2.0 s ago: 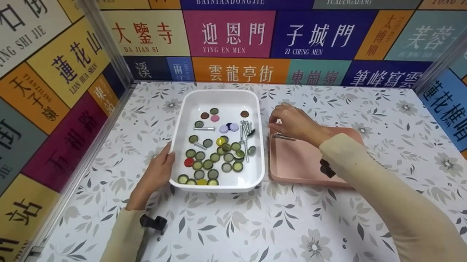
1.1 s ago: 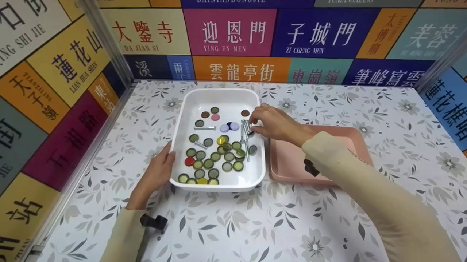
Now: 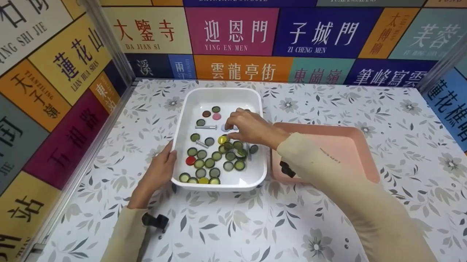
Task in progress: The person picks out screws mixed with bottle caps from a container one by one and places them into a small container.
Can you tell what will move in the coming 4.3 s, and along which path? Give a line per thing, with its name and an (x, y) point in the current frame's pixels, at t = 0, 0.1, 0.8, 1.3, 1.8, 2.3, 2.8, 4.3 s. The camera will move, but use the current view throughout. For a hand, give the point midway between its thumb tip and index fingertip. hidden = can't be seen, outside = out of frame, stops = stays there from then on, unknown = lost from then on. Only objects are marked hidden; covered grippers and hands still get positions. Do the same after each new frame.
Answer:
right hand: (231, 131) (230, 131) (220, 134) (216, 135) (213, 134) (209, 139) stops

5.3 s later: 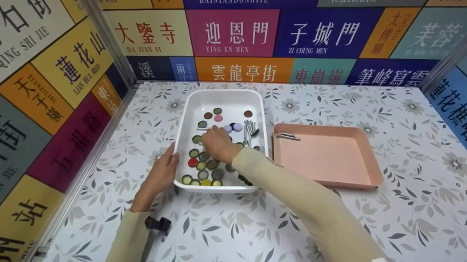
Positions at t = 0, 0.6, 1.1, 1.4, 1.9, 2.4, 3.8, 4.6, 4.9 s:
short silver screw: hidden (205, 144) (208, 140) (211, 137) (216, 133) (227, 131) (267, 123) (280, 129) (282, 135)
right hand: (213, 142) (216, 143) (219, 136) (221, 136) (229, 129) (241, 128) (276, 123) (289, 128) (292, 132)

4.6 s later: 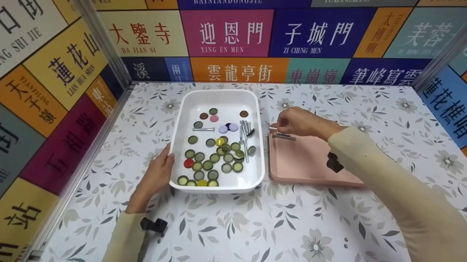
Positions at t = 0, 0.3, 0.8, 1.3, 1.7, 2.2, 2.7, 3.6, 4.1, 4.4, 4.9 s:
short silver screw: (275, 129) (277, 134) (281, 140) stops
right hand: (284, 127) (288, 132) (289, 138) (287, 136) (286, 136) (287, 135) (278, 127) (262, 115) (247, 118) (241, 120) (231, 122)

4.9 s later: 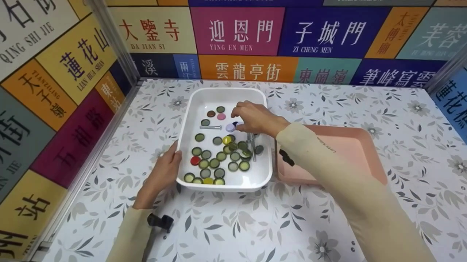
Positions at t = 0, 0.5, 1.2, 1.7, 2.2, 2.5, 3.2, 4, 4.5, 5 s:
right hand: (239, 121) (232, 122) (223, 121) (217, 121) (218, 120) (221, 122) (225, 124) (223, 123) (222, 124) (221, 116)

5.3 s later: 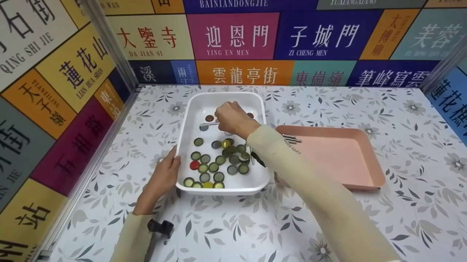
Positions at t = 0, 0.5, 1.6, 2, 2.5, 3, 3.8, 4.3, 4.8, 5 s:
long silver screw: (210, 124) (224, 125) (245, 122) (255, 121) (261, 123) (272, 124) (287, 134) (289, 143) stops
right hand: (226, 119) (241, 121) (262, 119) (271, 118) (276, 121) (286, 123) (302, 133) (304, 140) stops

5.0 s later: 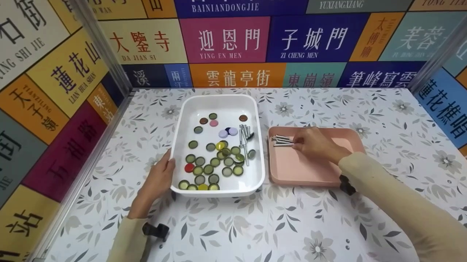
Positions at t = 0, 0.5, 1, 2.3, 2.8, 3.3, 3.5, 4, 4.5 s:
right hand: (297, 142) (297, 142) (298, 139) (279, 125) (269, 124) (264, 127) (262, 130) (257, 138) (253, 141)

